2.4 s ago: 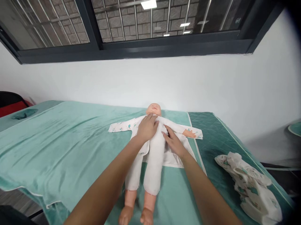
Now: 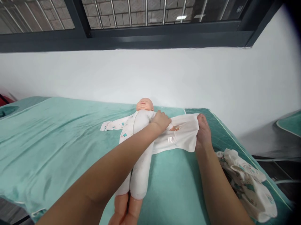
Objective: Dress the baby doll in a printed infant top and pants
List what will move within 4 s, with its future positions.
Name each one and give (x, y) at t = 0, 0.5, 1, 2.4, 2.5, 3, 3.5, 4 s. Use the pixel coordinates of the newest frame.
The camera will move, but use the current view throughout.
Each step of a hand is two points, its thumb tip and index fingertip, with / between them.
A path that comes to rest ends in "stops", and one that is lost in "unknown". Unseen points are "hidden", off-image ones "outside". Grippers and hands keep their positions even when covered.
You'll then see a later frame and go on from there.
baby doll: (140, 135) (143, 140) (141, 145) stops
white printed infant top: (160, 137) (152, 131) (146, 133) (141, 133) (143, 133) (143, 135) stops
left hand: (165, 125)/(167, 124) (160, 112)/(159, 116) (151, 113)/(156, 110) (124, 160)/(125, 146) (124, 160)/(125, 147) (116, 159)/(120, 153) (116, 158)/(120, 158) (117, 155)/(120, 156)
right hand: (200, 115)/(198, 119) (160, 136)/(157, 120) (157, 145)/(152, 128) (159, 164)/(158, 149) (162, 163)/(163, 147) (166, 164)/(165, 153) (150, 125)/(151, 119) (160, 129)/(159, 122)

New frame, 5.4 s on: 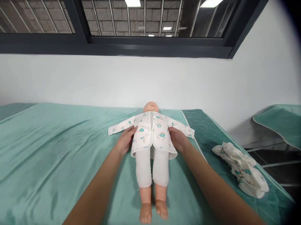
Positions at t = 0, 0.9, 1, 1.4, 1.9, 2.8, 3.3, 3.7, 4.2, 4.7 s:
baby doll: (152, 142) (155, 135) stops
white printed infant top: (152, 131) (154, 125) (154, 126) (155, 126) (155, 125) (155, 128) stops
white printed infant pants: (242, 168) (242, 168) (242, 168) (242, 168) (242, 168) (242, 168) (243, 170) outside hidden hidden
left hand: (138, 127)/(141, 127) (121, 126)/(117, 125) (120, 128)/(114, 126) (139, 144)/(142, 135) (146, 145)/(145, 139) (125, 148)/(122, 146) (156, 174)/(159, 164) unknown
right hand: (166, 128)/(161, 126) (188, 130)/(191, 126) (187, 135)/(192, 130) (179, 154)/(178, 143) (169, 138)/(168, 139) (203, 158)/(204, 155) (229, 152)/(237, 158) (195, 142)/(182, 131) unknown

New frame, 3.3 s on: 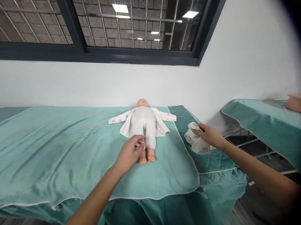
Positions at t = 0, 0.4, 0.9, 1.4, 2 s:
white printed infant pants: (198, 139) (150, 138) (139, 145) (127, 148) (141, 150)
left hand: (144, 144)/(146, 139) (157, 147)/(159, 135) (90, 126)/(83, 114) (112, 114)/(113, 109) (130, 113)/(126, 116)
right hand: (192, 130)/(196, 133) (156, 112)/(153, 111) (155, 111)/(150, 98) (148, 118)/(157, 123) (138, 118)/(148, 124)

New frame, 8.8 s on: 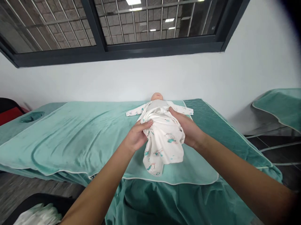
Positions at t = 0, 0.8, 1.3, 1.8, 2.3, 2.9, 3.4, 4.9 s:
baby doll: (158, 104) (159, 119) (160, 117) (161, 116) stops
white printed infant pants: (162, 139) (159, 151) (163, 157) (162, 156) (166, 147) (162, 135) (159, 133) (159, 132)
left hand: (154, 122)/(158, 115) (168, 135)/(167, 137) (170, 143)/(168, 145) (174, 142)/(173, 144) (172, 143)/(175, 137) (164, 121)/(165, 119) (157, 121)/(156, 120) (156, 121)/(154, 120)
right hand: (169, 110)/(158, 114) (168, 137)/(165, 136) (171, 143)/(167, 143) (174, 142)/(171, 140) unknown

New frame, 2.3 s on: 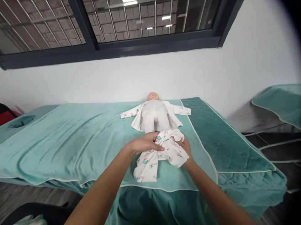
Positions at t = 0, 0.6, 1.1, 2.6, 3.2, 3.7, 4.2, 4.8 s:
white printed infant pants: (160, 154) (158, 139) (153, 137) (153, 136) (156, 135) (157, 133) (158, 136) (160, 149)
left hand: (166, 150)/(170, 142) (159, 124)/(160, 122) (151, 124)/(151, 122) (150, 124)/(149, 122) (153, 128)/(151, 124) (148, 123)/(148, 123) (150, 123)/(150, 126) (149, 149)/(152, 149)

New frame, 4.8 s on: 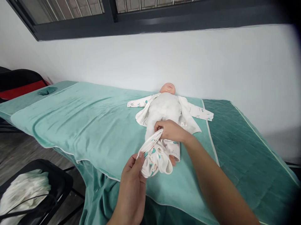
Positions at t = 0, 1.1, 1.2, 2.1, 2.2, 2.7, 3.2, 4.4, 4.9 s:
white printed infant pants: (158, 155) (159, 152) (158, 153) (158, 141) (158, 140) (157, 141) stops
left hand: (143, 153)/(148, 153) (143, 140)/(144, 144) (142, 136)/(143, 139) (146, 122)/(145, 121) (146, 123)/(145, 121) (145, 123)/(144, 121) (145, 123)/(144, 123) (146, 118)/(147, 119) (153, 131)/(152, 132)
right hand: (158, 137)/(156, 133) (156, 142)/(159, 140) (156, 144)/(159, 141) (157, 125)/(161, 131) (157, 125)/(160, 131) (159, 138)/(161, 137) (161, 137)/(162, 137) (165, 124)/(168, 128) (164, 137)/(167, 136)

